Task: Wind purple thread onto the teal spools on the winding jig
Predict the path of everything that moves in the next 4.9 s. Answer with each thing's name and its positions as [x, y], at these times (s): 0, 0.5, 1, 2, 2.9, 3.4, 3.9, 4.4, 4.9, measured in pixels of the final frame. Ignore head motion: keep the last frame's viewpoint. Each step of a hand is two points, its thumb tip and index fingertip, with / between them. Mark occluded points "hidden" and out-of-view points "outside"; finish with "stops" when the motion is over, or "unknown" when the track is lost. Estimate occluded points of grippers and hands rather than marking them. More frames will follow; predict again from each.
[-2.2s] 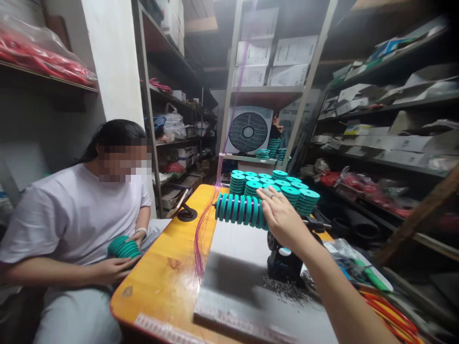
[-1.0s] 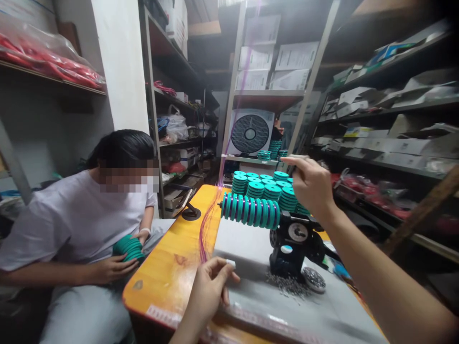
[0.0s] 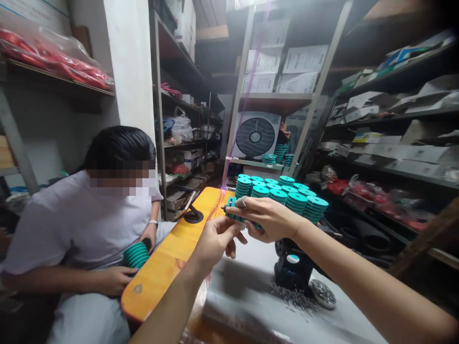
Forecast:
left hand: [245, 221]/[245, 231] [231, 193]/[236, 180] [242, 196]/[248, 189] [249, 192]/[256, 192] [250, 191]/[252, 198] [249, 190]/[255, 195] [254, 187]/[256, 196] [250, 185]/[251, 193] [248, 186]/[253, 191]
right hand: [248, 222]/[229, 212] [248, 208]/[236, 210] [250, 188]/[241, 189] [248, 190]/[246, 187] [254, 204]/[254, 210] [240, 243]/[231, 238] [244, 185]/[241, 188] [245, 185]/[246, 189] [227, 247]/[220, 251]

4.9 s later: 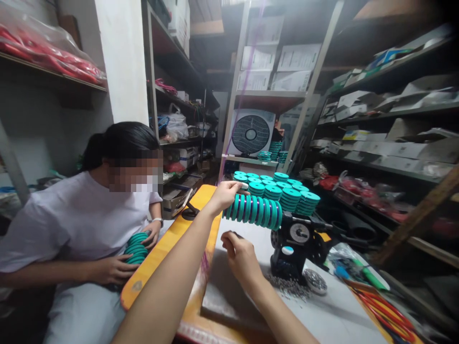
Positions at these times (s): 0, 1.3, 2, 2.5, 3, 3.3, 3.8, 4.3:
left hand: [245, 183]/[251, 188] [242, 177]/[250, 176] [231, 188]/[240, 188] [222, 204]/[229, 211] [208, 198]/[206, 199] [229, 196]/[226, 188] [235, 197]/[231, 185] [230, 196]/[229, 194]
right hand: [226, 242]/[219, 246] [236, 216]/[230, 221] [258, 194]/[255, 186] [259, 194]/[255, 192] [260, 193]/[256, 197] stops

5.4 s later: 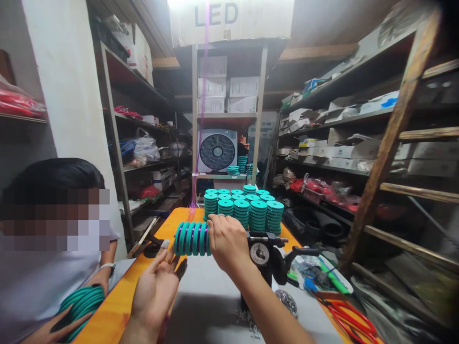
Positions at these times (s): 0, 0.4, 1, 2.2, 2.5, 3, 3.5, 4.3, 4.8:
stack of teal spools wound with purple thread: [204, 239] [206, 240] [205, 241] [206, 241] [205, 241] [206, 241] [205, 240] [148, 240] [156, 228]
small dark spindle nut: hidden hidden [172, 241] [170, 245] [170, 244] [167, 243] [120, 343] outside outside
left hand: [169, 253]/[171, 240] [167, 252]/[169, 245] [174, 240]/[174, 236] [179, 230]/[175, 245] [176, 223]/[176, 238] [174, 233]/[175, 239] outside [118, 258]/[119, 243] [139, 224]/[152, 215]
right hand: [211, 223]/[210, 225] [211, 224]/[210, 224] [209, 226]/[210, 222] [209, 227]/[210, 222] [209, 227]/[210, 222] [209, 227]/[210, 222] [208, 227]/[209, 223] [177, 257]/[171, 220] [155, 252]/[161, 231]

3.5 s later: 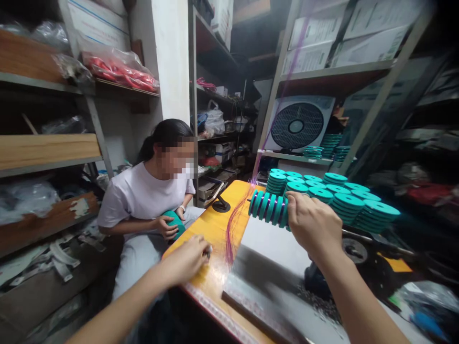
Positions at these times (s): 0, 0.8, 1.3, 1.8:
stack of teal spools wound with purple thread: [281, 211] [228, 194] [230, 187] [267, 192]
small dark spindle nut: [208, 251] [210, 269] [210, 269] hidden
left hand: [207, 258]/[212, 256] [207, 199]/[206, 190] [222, 179]/[231, 175] [257, 186]/[273, 183]
right hand: [288, 200]/[287, 197] [250, 215]/[248, 183] [226, 206]/[231, 192] [263, 203]/[269, 201]

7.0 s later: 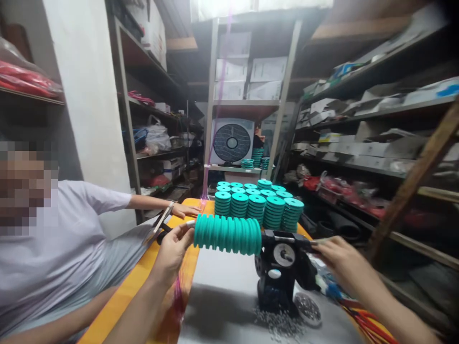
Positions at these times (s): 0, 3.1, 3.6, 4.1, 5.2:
black winding jig crank handle: [317, 247] [352, 284] hidden hidden hidden
right hand: [317, 263]/[311, 260] [364, 291]/[353, 263] unknown

